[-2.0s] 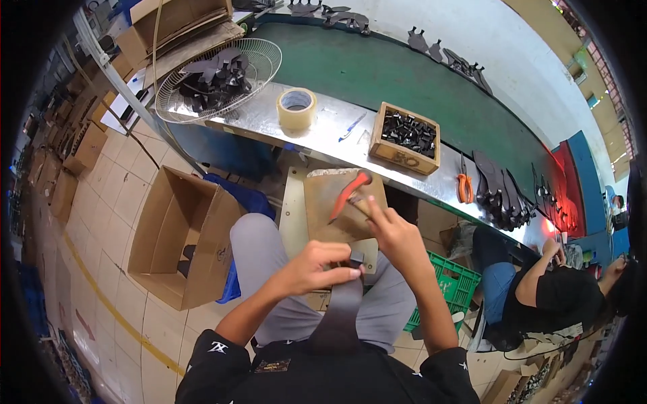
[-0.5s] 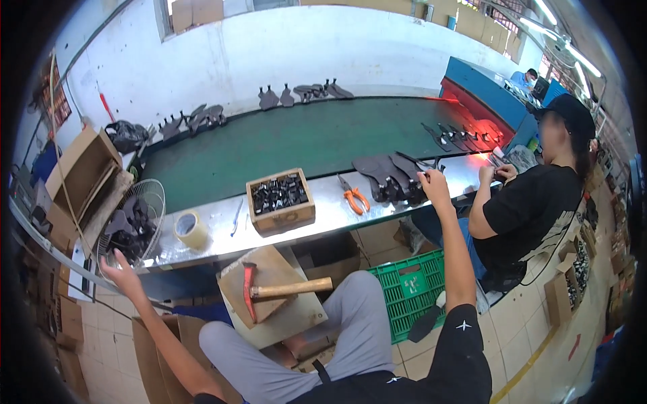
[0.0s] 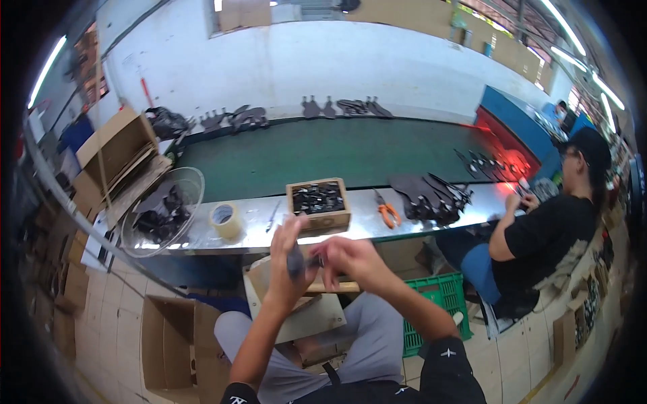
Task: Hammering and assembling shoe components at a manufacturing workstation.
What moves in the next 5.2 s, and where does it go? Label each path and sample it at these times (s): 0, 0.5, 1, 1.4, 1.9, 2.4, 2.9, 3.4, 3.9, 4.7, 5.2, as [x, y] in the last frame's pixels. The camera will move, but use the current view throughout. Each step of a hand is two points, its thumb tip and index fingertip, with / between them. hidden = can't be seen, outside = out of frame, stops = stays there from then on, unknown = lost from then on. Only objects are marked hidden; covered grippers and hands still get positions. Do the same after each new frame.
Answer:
red-headed hammer with wooden handle: [321, 287] [328, 295] [406, 287] [410, 299] [411, 267] [348, 262] [301, 240] [296, 260] [289, 263] [306, 272] [302, 278]
dark heeled shoe sole: [297, 263] [277, 308] [301, 295] [301, 295] [301, 295] [301, 295] [296, 297] [305, 312] stops
small black heel tip: hidden hidden hidden hidden [334, 229] [312, 280] [286, 258] hidden hidden hidden hidden
left hand: [318, 255]/[301, 224] [284, 283]/[272, 259] [316, 209]/[315, 203] [321, 194]/[317, 193] [324, 232]/[323, 237] [307, 293]/[301, 282] [283, 260]/[276, 253] [295, 278]/[288, 269] [295, 274]/[289, 265] [295, 278]/[292, 270] [299, 291]/[262, 256]
right hand: [325, 254]/[312, 252] [355, 310]/[354, 288] [393, 292]/[385, 293] [389, 304]/[383, 303] [383, 270]/[379, 261] [315, 287]/[314, 274] [293, 262]/[293, 256] [298, 273]/[297, 264] [303, 271]/[300, 263] [313, 291]/[311, 276] [311, 296]/[309, 280]

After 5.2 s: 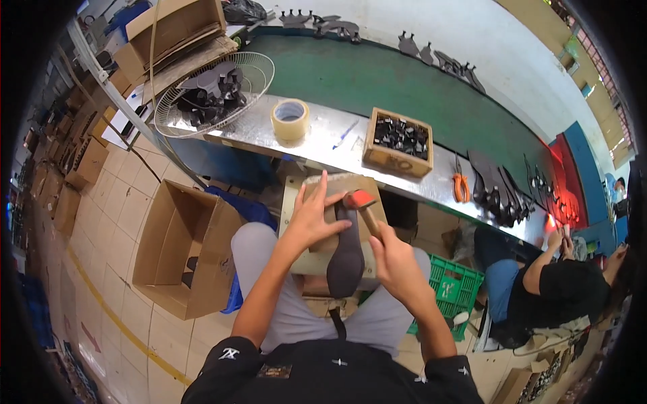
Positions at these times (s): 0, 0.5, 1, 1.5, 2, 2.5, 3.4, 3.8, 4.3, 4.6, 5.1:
red-headed hammer with wooden handle: [369, 218] [403, 204] [351, 237] [351, 237] [351, 237] [351, 237] [354, 240] [434, 308] [428, 295] [427, 283] [469, 289]
dark heeled shoe sole: [346, 252] [348, 266] [341, 357] [323, 372] [192, 72] [225, 68] hidden hidden hidden hidden hidden
dark heeled shoe sole: hidden hidden hidden hidden hidden [525, 200] [347, 310] [355, 231] [354, 216] stops
left hand: [348, 225]/[321, 171] [347, 232]/[351, 218] [366, 337]/[369, 336] [361, 369]/[371, 375] [145, 91]/[136, 92] [216, 114]/[208, 102] [342, 244]/[289, 184] [355, 164]/[351, 141] [382, 137]/[380, 135] [377, 134]/[376, 132] [423, 213]/[424, 188]
right hand: [373, 243]/[376, 223] [396, 222]/[398, 203] [372, 313]/[361, 288] [377, 371]/[374, 337] [441, 231]/[440, 232] [508, 220]/[524, 211] [381, 260]/[386, 231] [420, 304]/[419, 301] [419, 291]/[415, 288] [417, 280]/[413, 278] [446, 280]/[447, 262]

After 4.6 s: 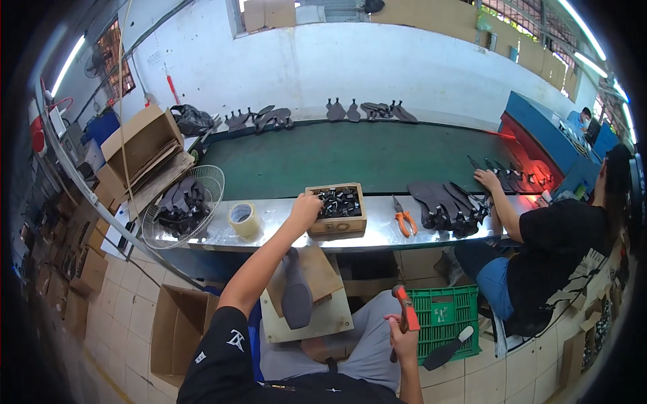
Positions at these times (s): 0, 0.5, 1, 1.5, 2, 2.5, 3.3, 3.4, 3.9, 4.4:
red-headed hammer with wooden handle: [404, 318] [417, 309] [366, 302] [324, 246] [312, 265] [305, 267] [315, 269] [318, 270] [342, 279] [307, 275]
dark heeled shoe sole: [295, 289] [295, 289] [295, 289] [303, 292] [315, 312] [313, 313] [312, 312] [312, 312] [313, 312] [317, 358]
small black heel tip: hidden [335, 258] [318, 310] [294, 249] hidden hidden hidden hidden hidden hidden
left hand: [319, 210]/[318, 208] [330, 264]/[329, 245] [314, 318]/[295, 283] [297, 255]/[290, 248] [306, 278]/[302, 268] [306, 277]/[303, 268] [306, 279]/[305, 270] [305, 282]/[302, 267] [311, 288]/[290, 251] [312, 335]/[313, 329]
right hand: [391, 319]/[388, 318] [384, 309]/[382, 294] [324, 315]/[329, 299] [306, 260]/[308, 254] [314, 274]/[314, 268] [316, 272]/[309, 260] [317, 282]/[321, 276] [316, 283]/[318, 276] [321, 289]/[318, 272] [316, 286]/[316, 268]

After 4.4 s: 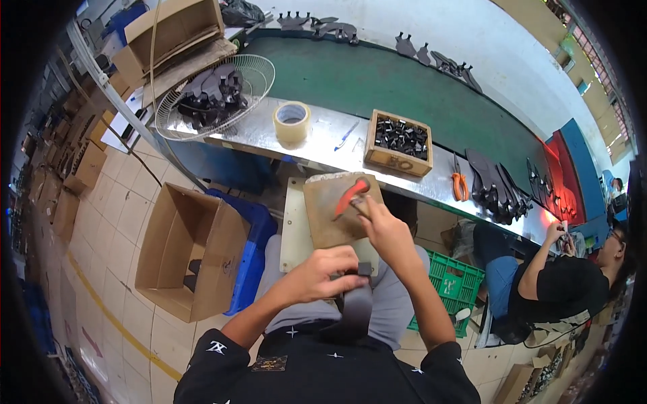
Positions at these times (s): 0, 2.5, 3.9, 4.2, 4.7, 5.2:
red-headed hammer with wooden handle: [360, 206] [370, 217] [423, 301] [447, 279] [408, 244] [386, 191]
dark heeled shoe sole: [353, 308] [215, 91] stops
dark heeled shoe sole: hidden [453, 159] [341, 225] [341, 225] [341, 225] [337, 234]
small black heel tip: hidden hidden hidden [423, 171] [368, 235] [347, 186]
left hand: [360, 281]/[360, 274] [179, 392]/outside [373, 137]/[371, 136] [410, 169]/[422, 162] [354, 246]/[367, 242] [352, 193]/[348, 184]
right hand: [364, 221]/[369, 200] [451, 183]/[446, 180] [414, 294]/[407, 291] [435, 274]/[429, 267] [375, 247]/[374, 235] [369, 201]/[372, 188]

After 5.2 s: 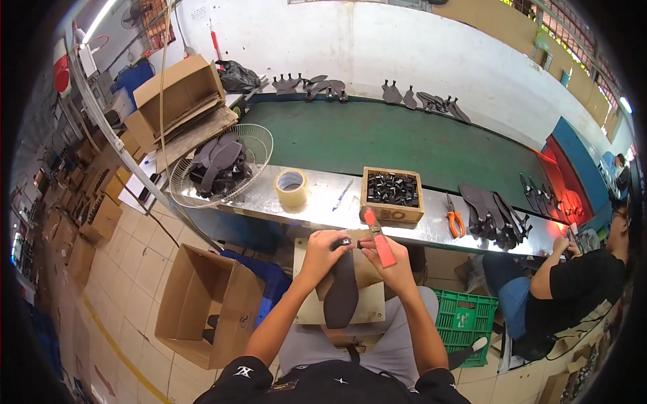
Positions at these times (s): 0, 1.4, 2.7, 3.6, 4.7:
red-headed hammer with wooden handle: [380, 241] [368, 252] [361, 258] [362, 264] [362, 264]
dark heeled shoe sole: [342, 285] [354, 293] [354, 347] [373, 385] [379, 390]
left hand: [351, 247]/[347, 240] [351, 254]/[351, 244] [364, 313]/[357, 313] [388, 353]/[396, 375] [392, 357]/[397, 377]
right hand: [365, 252]/[366, 241] [368, 262]/[366, 250] [365, 262]/[363, 244] [410, 335]/[377, 348] [411, 335]/[383, 354]

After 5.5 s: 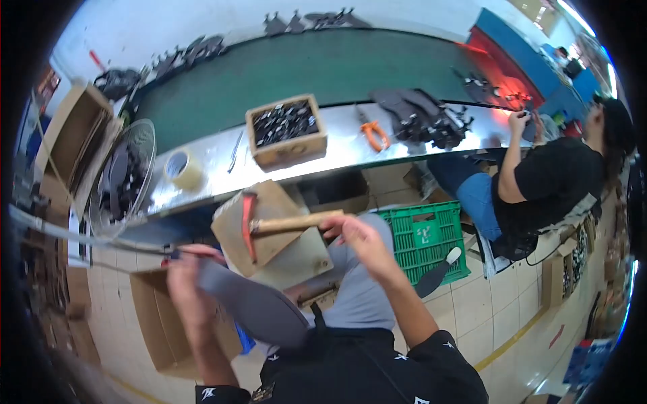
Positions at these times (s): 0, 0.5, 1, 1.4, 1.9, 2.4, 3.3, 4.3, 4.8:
red-headed hammer with wooden handle: [275, 224] [275, 224] [275, 224] [347, 227] [397, 247] [404, 218] [273, 166] [265, 192] [264, 196]
dark heeled shoe sole: [248, 301] [114, 167] [115, 175] stops
dark heeled shoe sole: hidden [436, 104] [238, 217] [262, 233] [260, 241] [260, 241] [273, 249] [279, 255] [277, 256]
small black heel tip: hidden hidden hidden hidden hidden [327, 209] [252, 197] [251, 209] [252, 209]
left hand: [191, 254]/[209, 256] [99, 228]/[115, 226] [229, 256]/[205, 229] [240, 210]/[224, 188] [302, 121]/[297, 119] [316, 225]/[320, 225] [257, 203]/[247, 194] [260, 217]/[249, 209] [257, 217]/[252, 206]
right hand: [345, 225]/[327, 222] [437, 96]/[444, 97] [265, 248]/[261, 180] [366, 251]/[367, 223] [383, 253]/[374, 254] [377, 225]/[366, 216] [261, 193]/[261, 188] [258, 211]/[255, 201] [271, 222]/[264, 208]

